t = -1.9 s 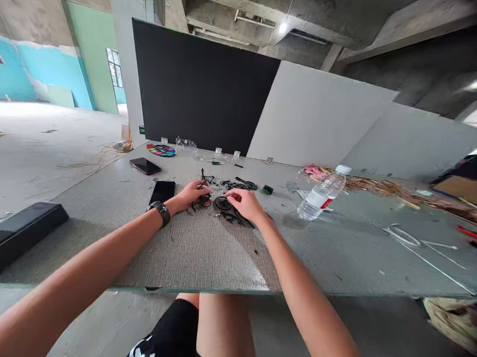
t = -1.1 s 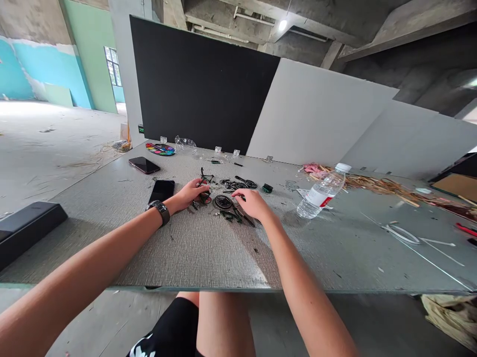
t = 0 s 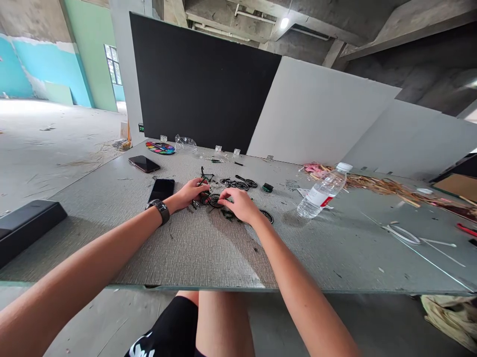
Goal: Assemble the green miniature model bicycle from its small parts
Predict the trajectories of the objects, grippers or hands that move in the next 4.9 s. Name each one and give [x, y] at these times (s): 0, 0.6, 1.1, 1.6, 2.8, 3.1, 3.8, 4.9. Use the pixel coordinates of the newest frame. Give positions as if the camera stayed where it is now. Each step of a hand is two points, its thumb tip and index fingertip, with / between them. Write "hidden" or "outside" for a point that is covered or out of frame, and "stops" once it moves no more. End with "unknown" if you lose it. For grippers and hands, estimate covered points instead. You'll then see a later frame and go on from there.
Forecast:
right hand: [219, 201]/[219, 201] [219, 198]/[218, 199] [214, 211]/[215, 210] [218, 216]/[219, 213] [215, 207]/[218, 210] [216, 207]/[219, 209] [222, 198]/[220, 203] [216, 201]/[217, 186]

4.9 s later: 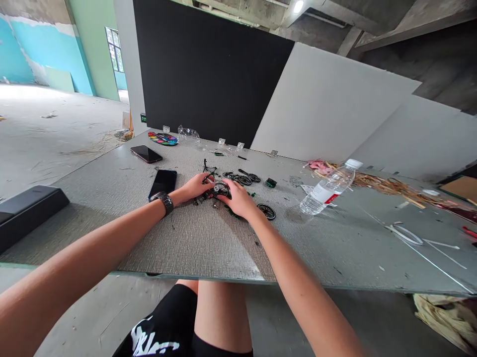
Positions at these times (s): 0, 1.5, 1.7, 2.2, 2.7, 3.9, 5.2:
black miniature spoked wheel: [221, 188] [228, 193] [229, 194] [231, 194] [230, 191] [240, 191] [242, 190]
right hand: [218, 195]/[220, 180] [224, 195]/[223, 195] [225, 197]/[226, 197] [224, 199]/[228, 200] [226, 197]/[225, 195] [241, 189]/[241, 187] [240, 189]/[241, 186]

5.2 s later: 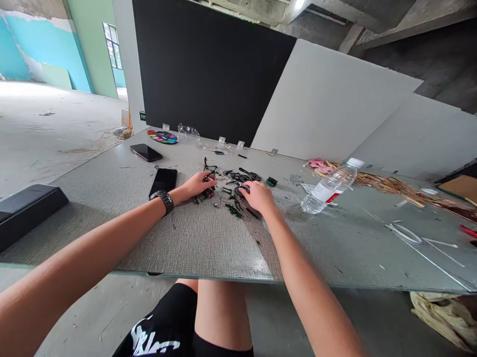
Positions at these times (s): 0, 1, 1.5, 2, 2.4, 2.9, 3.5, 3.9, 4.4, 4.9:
small green bicycle fork piece: hidden hidden [245, 187] [251, 178] [240, 180] [220, 185] stops
right hand: [241, 188]/[242, 185] [239, 186]/[237, 184] [245, 191]/[242, 188] [246, 177]/[243, 176] [234, 180]/[234, 180] [221, 190]/[222, 184] [219, 188]/[225, 184] [219, 189]/[222, 185] stops

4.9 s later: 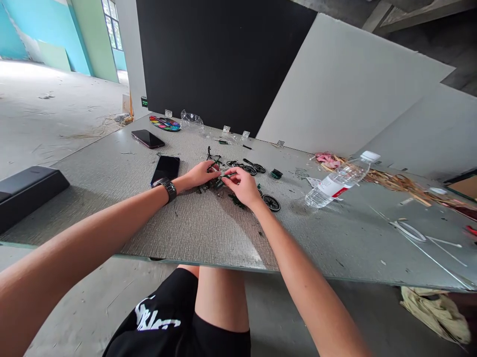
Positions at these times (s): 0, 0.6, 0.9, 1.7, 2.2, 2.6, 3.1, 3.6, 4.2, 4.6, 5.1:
left hand: [221, 173]/[218, 174] [221, 173]/[219, 173] [221, 173]/[219, 174] [224, 170]/[220, 173] [224, 182]/[221, 173] stops
right hand: [222, 178]/[226, 177] [223, 176]/[226, 176] [221, 175]/[224, 176] [220, 177]/[222, 177] [222, 177]/[221, 175] [221, 178]/[221, 176] [231, 176]/[227, 175] [224, 179]/[222, 177] [231, 172]/[226, 173] [249, 176]/[243, 176] [241, 180]/[236, 178]

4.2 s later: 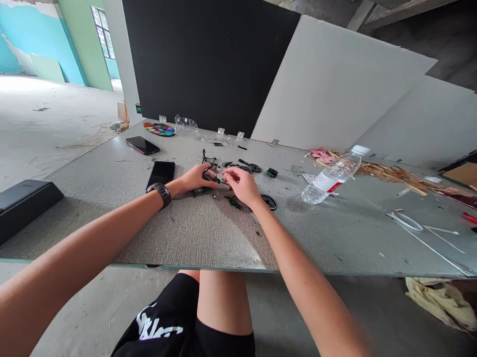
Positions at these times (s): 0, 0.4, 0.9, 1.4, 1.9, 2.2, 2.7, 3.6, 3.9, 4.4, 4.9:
small dark screwdriver: hidden [248, 206] [248, 206] [248, 206] [248, 206] [248, 206] [248, 206] [248, 197] [241, 184] [236, 182] [234, 180]
right hand: [226, 174]/[221, 175] [244, 177]/[238, 176] [236, 181]/[231, 179] [219, 181]/[219, 184] [226, 177]/[227, 181] [254, 186]/[261, 192] [241, 196]/[254, 201] [245, 192]/[247, 194] [237, 189]/[234, 186] [235, 176]/[235, 183] [232, 178]/[235, 185]

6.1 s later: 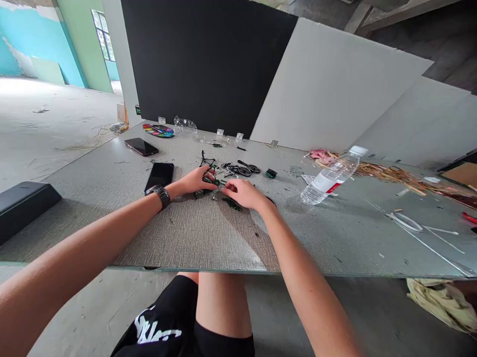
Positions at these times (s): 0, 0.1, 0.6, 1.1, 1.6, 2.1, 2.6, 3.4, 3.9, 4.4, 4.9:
right hand: [221, 190]/[225, 193] [222, 189]/[225, 193] [225, 185]/[223, 187] [222, 185]/[221, 187] [236, 180]/[236, 186] [226, 192]/[229, 194] [220, 181]/[221, 185] stops

